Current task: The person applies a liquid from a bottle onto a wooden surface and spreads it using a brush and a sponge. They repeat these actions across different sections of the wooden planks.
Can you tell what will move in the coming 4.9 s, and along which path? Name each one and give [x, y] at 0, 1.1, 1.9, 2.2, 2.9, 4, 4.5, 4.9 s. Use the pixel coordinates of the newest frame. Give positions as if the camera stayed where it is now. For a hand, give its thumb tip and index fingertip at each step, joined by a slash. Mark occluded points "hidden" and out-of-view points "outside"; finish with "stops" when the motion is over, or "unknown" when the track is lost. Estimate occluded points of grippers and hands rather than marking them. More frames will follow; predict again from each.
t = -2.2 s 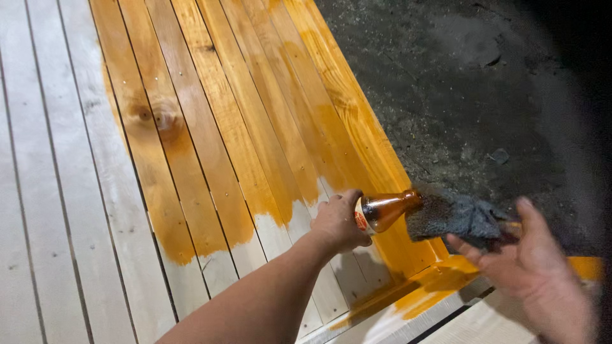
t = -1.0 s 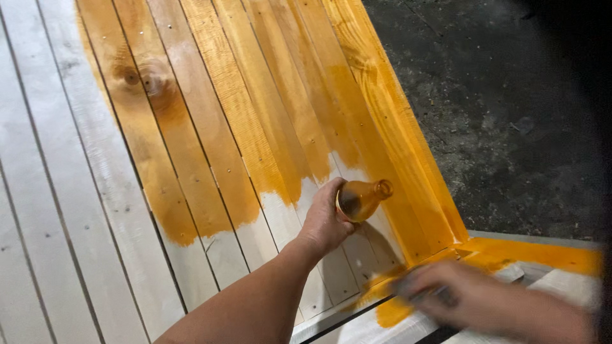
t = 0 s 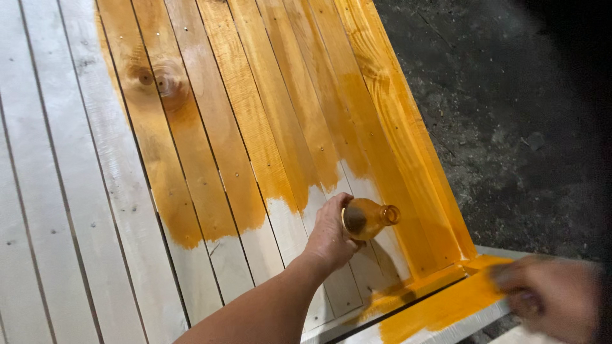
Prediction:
amber glass bottle: [367, 218] [365, 217] [366, 220] [369, 220] [372, 217] [376, 221] [411, 202] [474, 193]
paintbrush wrapped in gray cloth: [514, 289] [496, 290] [473, 303] [467, 290] [451, 302] [474, 289] [513, 271] [517, 273]
left hand: [365, 247]/[352, 197] [366, 243]/[348, 194] [366, 250]/[354, 200] [370, 246]/[354, 198] [369, 243]/[357, 198] [375, 247]/[359, 200] [408, 241]/[388, 187] [463, 231]/[447, 170]
right hand: [493, 315]/[489, 304] [506, 296]/[501, 291] [495, 316]/[485, 299] [487, 311]/[483, 296] [460, 313]/[461, 303] [450, 285]/[466, 292] [500, 253]/[505, 256] [501, 274]/[516, 274]

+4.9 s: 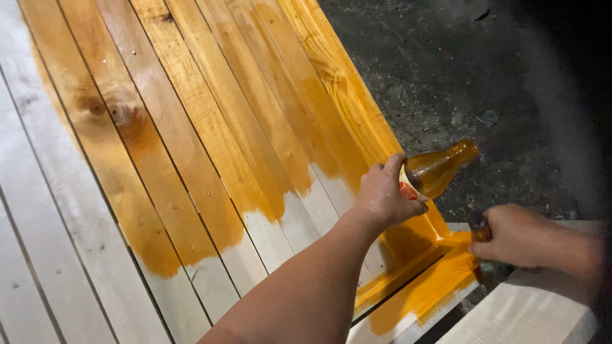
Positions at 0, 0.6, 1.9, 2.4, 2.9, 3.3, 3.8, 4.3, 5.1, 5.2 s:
amber glass bottle: [432, 174] [418, 176] [400, 181] [393, 178] [379, 186] [375, 172] [374, 154] [374, 154] [374, 175] [370, 176]
paintbrush wrapped in gray cloth: [484, 244] [471, 237] [466, 257] [438, 304] [473, 179] [475, 174] [461, 184] [452, 189] [467, 143] [466, 164]
left hand: [426, 212]/[405, 155] [413, 215]/[391, 161] [397, 221]/[371, 166] [390, 217]/[363, 163] [368, 225]/[353, 172] [354, 202]/[348, 156] [361, 154]/[367, 130] [376, 154]/[376, 124] [362, 207]/[348, 162] [363, 210]/[344, 164]
right hand: [470, 247]/[483, 245] [458, 212]/[473, 213] [458, 260]/[467, 253] [433, 332]/[434, 325] [488, 175]/[484, 155] [510, 175]/[508, 155] [495, 187]/[492, 167] [484, 191]/[482, 175] [456, 137]/[468, 130] [446, 142]/[461, 134]

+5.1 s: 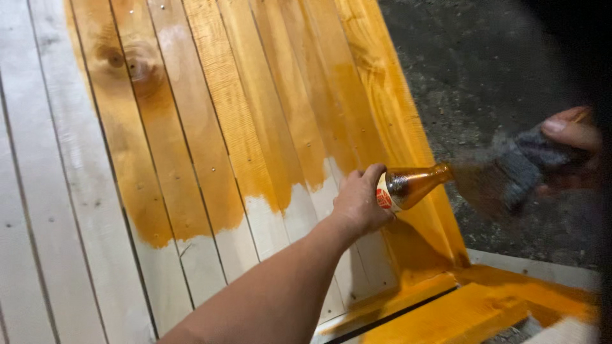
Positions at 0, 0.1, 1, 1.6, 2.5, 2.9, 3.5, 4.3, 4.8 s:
amber glass bottle: [409, 186] [405, 187] [372, 180] [326, 164] [330, 173] [325, 174] [383, 176] [600, 197] [592, 215]
paintbrush wrapped in gray cloth: [524, 167] [519, 191] [460, 249] [414, 216] [395, 233] [483, 261] [490, 304] outside outside
left hand: [391, 218]/[383, 168] [392, 221]/[379, 169] [373, 211]/[354, 163] [341, 193]/[310, 146] [341, 196]/[312, 150] [339, 207]/[306, 156] [388, 217]/[363, 153] [575, 248]/[561, 173] [570, 261]/[554, 185]
right hand: [513, 159]/[528, 152] [499, 163]/[519, 156] [447, 242]/[460, 242] [435, 242]/[422, 229] [393, 248]/[389, 238] [465, 277]/[465, 269] [480, 317]/[474, 311] outside [611, 280]/outside

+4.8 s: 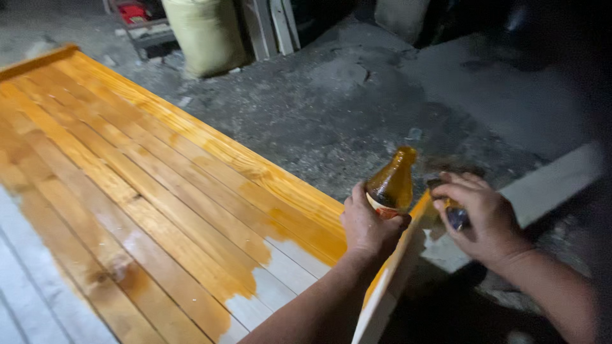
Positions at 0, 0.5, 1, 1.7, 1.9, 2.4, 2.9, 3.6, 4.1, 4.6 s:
amber glass bottle: [391, 185] [385, 189] [379, 194] [364, 188] [331, 186] [289, 184] [258, 186] [228, 216] [221, 226] [212, 234]
paintbrush wrapped in gray cloth: [449, 193] [450, 199] [448, 193] [469, 186] [463, 193] [475, 178] [430, 202] [441, 166] [438, 199] [390, 280]
left hand: [405, 220]/[364, 183] [402, 224]/[353, 192] [397, 226]/[352, 195] [385, 220]/[336, 191] [350, 215]/[308, 190] [311, 214]/[270, 189] [281, 217]/[242, 194] [251, 254]/[217, 219] [241, 265]/[206, 229] [222, 280]/[196, 233]
right hand: [437, 212]/[435, 201] [446, 220]/[439, 204] [442, 214]/[434, 199] [450, 197]/[448, 187] [457, 201]/[456, 191] [454, 190]/[459, 185] [425, 222]/[429, 211] [421, 184]/[424, 180] [428, 198]/[423, 192] [382, 272]/[384, 259]

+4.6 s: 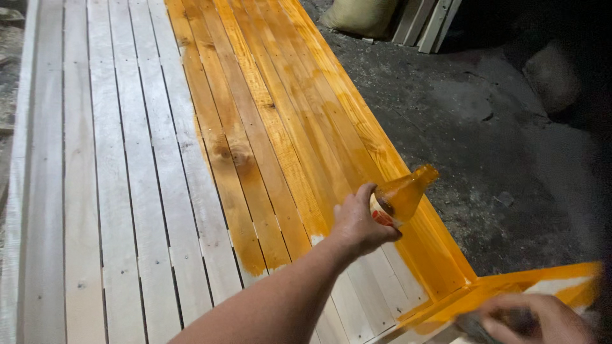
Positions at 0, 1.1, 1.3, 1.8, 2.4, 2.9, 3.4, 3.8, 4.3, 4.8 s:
amber glass bottle: [401, 198] [418, 197] [414, 210] [406, 212] [402, 220] [420, 231] [424, 233] [432, 230] [479, 223] [513, 215]
paintbrush wrapped in gray cloth: [492, 323] [496, 236] [502, 226] [560, 228] [589, 274] [579, 275] [583, 277] [568, 278] [554, 277] [558, 262]
left hand: [399, 240]/[373, 188] [422, 216]/[403, 181] [391, 239]/[391, 193] [406, 250]/[383, 202] [399, 259]/[379, 209] [415, 270]/[395, 217] [419, 270]/[401, 218] [426, 269]/[408, 216] [471, 263]/[451, 209] [506, 252]/[485, 198]
right hand: [491, 312]/[490, 302] [530, 218]/[510, 230] [537, 209]/[520, 217] [544, 227]/[543, 225] [554, 290]/[555, 284] [548, 292]/[547, 283] [553, 295]/[551, 284] [559, 297]/[557, 284] [558, 298]/[553, 273] [559, 280]/[553, 261]

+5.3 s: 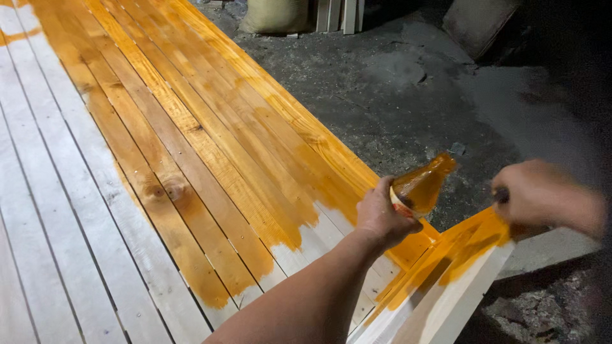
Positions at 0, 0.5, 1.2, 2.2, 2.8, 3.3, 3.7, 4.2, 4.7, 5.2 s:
amber glass bottle: [420, 187] [389, 191] [382, 193] [383, 193] [383, 195] [404, 200] [412, 211] [352, 206] [314, 191] [293, 209]
paintbrush wrapped in gray cloth: [505, 203] [462, 236] [424, 276] [455, 239] [455, 249] [466, 289] [495, 279] [466, 188] [378, 207] [343, 200]
left hand: [421, 228]/[395, 181] [393, 232]/[364, 183] [387, 234]/[359, 187] [388, 238]/[361, 186] [388, 237]/[361, 188] [408, 241]/[379, 193] [415, 256]/[388, 201] [346, 251]/[326, 196] [319, 206]/[303, 172] [279, 228]/[276, 200]
right hand: [503, 212]/[502, 203] [456, 247]/[458, 233] [423, 285]/[425, 270] [446, 245]/[447, 238] [440, 251]/[443, 231] [453, 319]/[448, 291] [486, 301]/[484, 277] [500, 173]/[502, 185] [394, 183]/[393, 198] [348, 179]/[349, 190]

